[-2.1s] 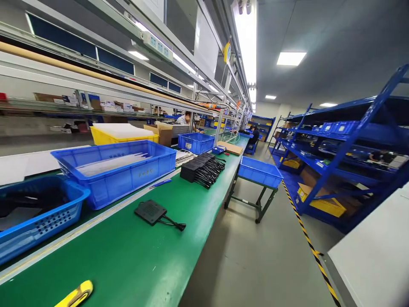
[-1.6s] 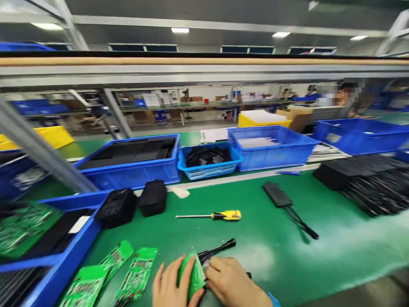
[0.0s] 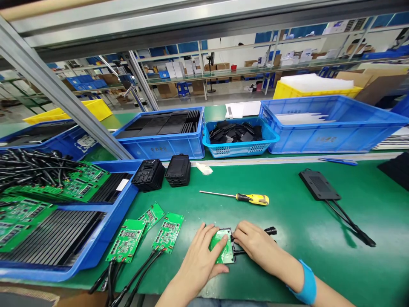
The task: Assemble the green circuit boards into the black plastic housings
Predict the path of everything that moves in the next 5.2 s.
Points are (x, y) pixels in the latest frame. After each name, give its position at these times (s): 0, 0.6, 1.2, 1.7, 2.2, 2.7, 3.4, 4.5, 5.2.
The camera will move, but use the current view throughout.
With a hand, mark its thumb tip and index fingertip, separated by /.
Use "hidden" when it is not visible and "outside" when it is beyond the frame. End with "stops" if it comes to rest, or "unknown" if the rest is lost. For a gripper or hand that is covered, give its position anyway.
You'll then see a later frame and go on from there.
yellow and black screwdriver: (241, 197) (241, 197) (241, 197) (241, 197) (241, 197) (241, 197) (243, 197) (240, 215) (210, 226)
green circuit board with cables: (221, 247) (223, 245) (224, 245) (224, 246) (223, 245) (222, 244) (221, 244) (214, 241) (210, 249)
black plastic housing base: (226, 242) (229, 242) (230, 243) (230, 244) (230, 244) (228, 242) (227, 243) (213, 246) (206, 254)
left hand: (225, 271)/(227, 237) (226, 265)/(229, 236) (227, 265)/(230, 236) (228, 261)/(231, 237) (228, 278)/(230, 245) (228, 281)/(229, 245) (229, 266)/(229, 244) (228, 257)/(229, 241) (250, 260)/(238, 241)
right hand: (236, 239)/(237, 243) (239, 237)/(235, 240) (240, 245)/(240, 251) (239, 249)/(233, 246) (238, 248)/(231, 249) (241, 250)/(230, 247) (241, 209)/(238, 198) (222, 220)/(227, 224) (190, 240)/(193, 244)

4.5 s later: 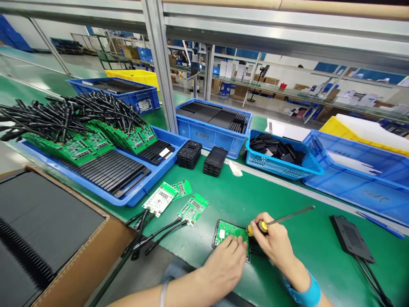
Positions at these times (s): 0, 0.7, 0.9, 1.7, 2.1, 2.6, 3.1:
yellow and black screwdriver: (265, 225) (236, 220) (231, 246) (234, 233) (258, 256) (277, 223) (282, 212)
green circuit board with cables: (231, 236) (222, 241) (228, 228) (221, 227) (238, 234) (241, 247) (231, 240)
black plastic housing base: (229, 240) (218, 244) (229, 225) (217, 230) (233, 250) (244, 251) (230, 243)
left hand: (242, 256)/(246, 243) (261, 270)/(253, 247) (252, 268)/(258, 255) (259, 288)/(255, 249) (234, 276)/(247, 227) (243, 270)/(244, 240) (225, 162)/(213, 144)
right hand: (253, 221)/(256, 227) (223, 223)/(224, 228) (218, 241)/(219, 246) (224, 235)/(224, 240) (248, 251)/(248, 257) (262, 224)/(262, 224) (253, 233)/(250, 215)

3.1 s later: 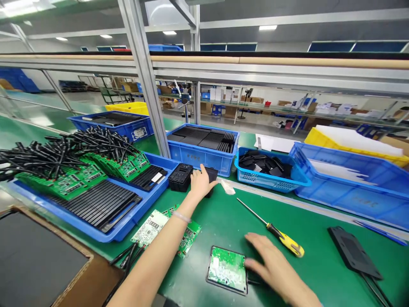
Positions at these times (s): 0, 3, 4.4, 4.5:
black plastic housing base: (227, 272) (238, 288) (245, 284) (242, 281)
black plastic housing lid: (208, 175) (243, 277) (246, 273) (244, 272)
left hand: (216, 181)/(203, 165) (241, 286)/(239, 275) (239, 274)/(241, 271) (239, 272)/(241, 281)
right hand: (251, 257)/(246, 236) (244, 296)/(243, 268) (260, 290)/(257, 273) (265, 290)/(253, 269)

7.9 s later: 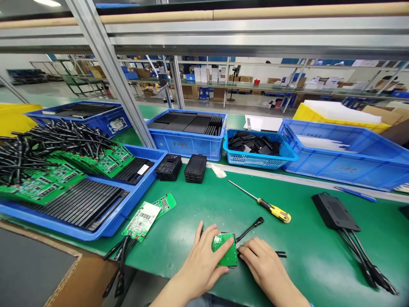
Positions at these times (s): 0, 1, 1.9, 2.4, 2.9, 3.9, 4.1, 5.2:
yellow and black screwdriver: (263, 203) (263, 203) (263, 203) (263, 203) (263, 203) (256, 217) (224, 231) (239, 272)
green circuit board with cables: (224, 250) (222, 249) (222, 248) (222, 247) (222, 246) (209, 247) (202, 244) (203, 248)
black plastic housing base: (231, 249) (229, 247) (229, 248) (229, 247) (229, 248) (212, 250) (201, 240) (212, 234)
left hand: (223, 266)/(233, 240) (224, 276)/(230, 242) (225, 277)/(230, 243) (224, 264)/(231, 245) (224, 287)/(231, 249) (224, 258)/(229, 250) (227, 260)/(230, 248) outside/(230, 242)
right hand: (242, 254)/(238, 253) (239, 243)/(235, 244) (239, 243)/(242, 252) (241, 258)/(232, 256) (241, 255)/(233, 256) (240, 216)/(247, 216) (216, 226)/(218, 230) (227, 254)/(225, 261)

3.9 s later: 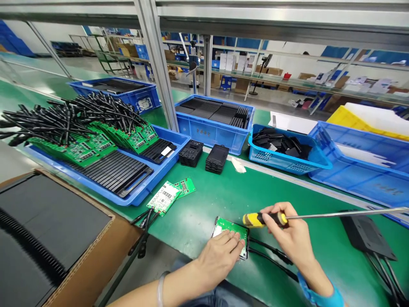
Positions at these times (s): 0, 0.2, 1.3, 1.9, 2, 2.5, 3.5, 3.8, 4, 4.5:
yellow and black screwdriver: (286, 219) (251, 225) (289, 263) (269, 254) (276, 218) (275, 211) stops
green circuit board with cables: (231, 236) (224, 231) (229, 232) (236, 240) (238, 243) (228, 237) hidden hidden hidden hidden
black plastic housing base: (228, 239) (217, 228) (229, 224) (241, 236) (243, 244) (228, 240) (230, 229) (236, 239) (236, 240) (241, 243)
black plastic housing lid: (217, 155) (217, 155) (217, 155) (217, 155) (217, 155) (219, 153) (253, 224) (245, 237) (244, 238) (244, 229)
left hand: (240, 249)/(245, 243) (241, 251)/(245, 241) (254, 306)/(247, 236) (244, 278)/(239, 238) (244, 272)/(237, 240) (227, 160)/(212, 141) (222, 214)/(234, 200) (239, 259)/(236, 203) (242, 269)/(236, 205) (238, 239)/(241, 220)
right hand: (265, 213)/(271, 215) (239, 218)/(240, 223) (256, 248)/(254, 253) (255, 246)/(256, 254) (262, 221)/(261, 217) (243, 247)/(240, 220) (254, 244)/(248, 214) (243, 267)/(243, 225) (242, 275)/(241, 228) (259, 242)/(234, 229)

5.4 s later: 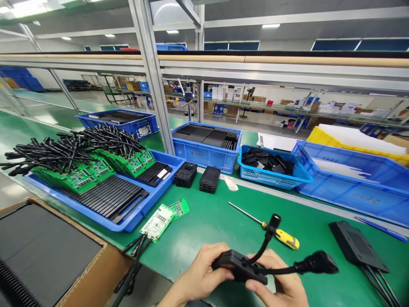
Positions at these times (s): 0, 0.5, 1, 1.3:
black plastic housing base: (238, 271) (241, 270) (244, 271) (261, 282)
black plastic housing lid: (240, 262) (244, 261) (246, 262) (264, 275)
left hand: (239, 278)/(235, 270) (241, 274)/(234, 272) (236, 263)/(246, 260) (249, 277)/(254, 276)
right hand: (246, 282)/(248, 263) (253, 278)/(254, 260) (264, 274)/(254, 262) (268, 303)/(260, 270)

